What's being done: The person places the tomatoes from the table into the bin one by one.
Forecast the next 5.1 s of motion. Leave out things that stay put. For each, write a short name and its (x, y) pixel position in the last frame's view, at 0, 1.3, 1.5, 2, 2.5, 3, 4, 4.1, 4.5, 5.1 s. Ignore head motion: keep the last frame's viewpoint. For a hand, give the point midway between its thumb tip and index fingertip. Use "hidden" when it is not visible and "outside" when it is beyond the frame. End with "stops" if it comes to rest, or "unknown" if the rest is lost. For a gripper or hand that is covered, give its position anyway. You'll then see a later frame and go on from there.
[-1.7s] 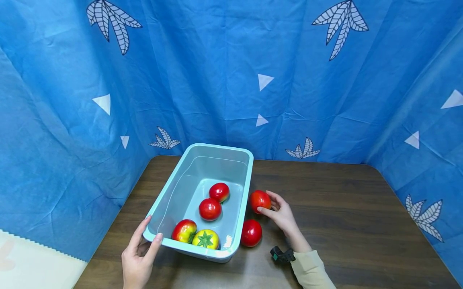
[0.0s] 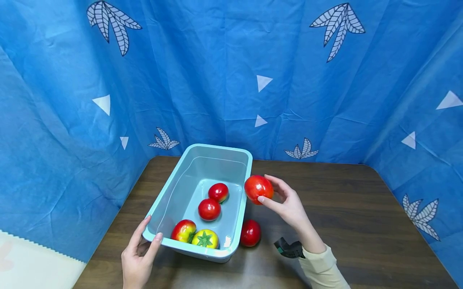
orange-red tomato: (258, 189) (218, 224) (219, 214) stops
red tomato: (250, 233) (250, 233) (250, 233) (250, 233) (250, 233) (250, 233) (250, 235) (250, 235) (252, 231) (259, 222)
right hand: (263, 188) (235, 200) (237, 199) (249, 198) (252, 203) (251, 210) (244, 226) (244, 227) (247, 223) (257, 212)

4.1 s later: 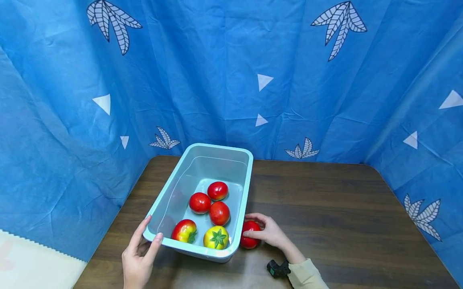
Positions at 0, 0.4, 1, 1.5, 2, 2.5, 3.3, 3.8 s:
red tomato: (250, 234) (252, 231) (260, 222) (265, 215) (266, 210) (260, 203) (240, 200) (222, 216)
right hand: (245, 227) (247, 223) (257, 212) (263, 206) (264, 201) (258, 193) (237, 191) (231, 196)

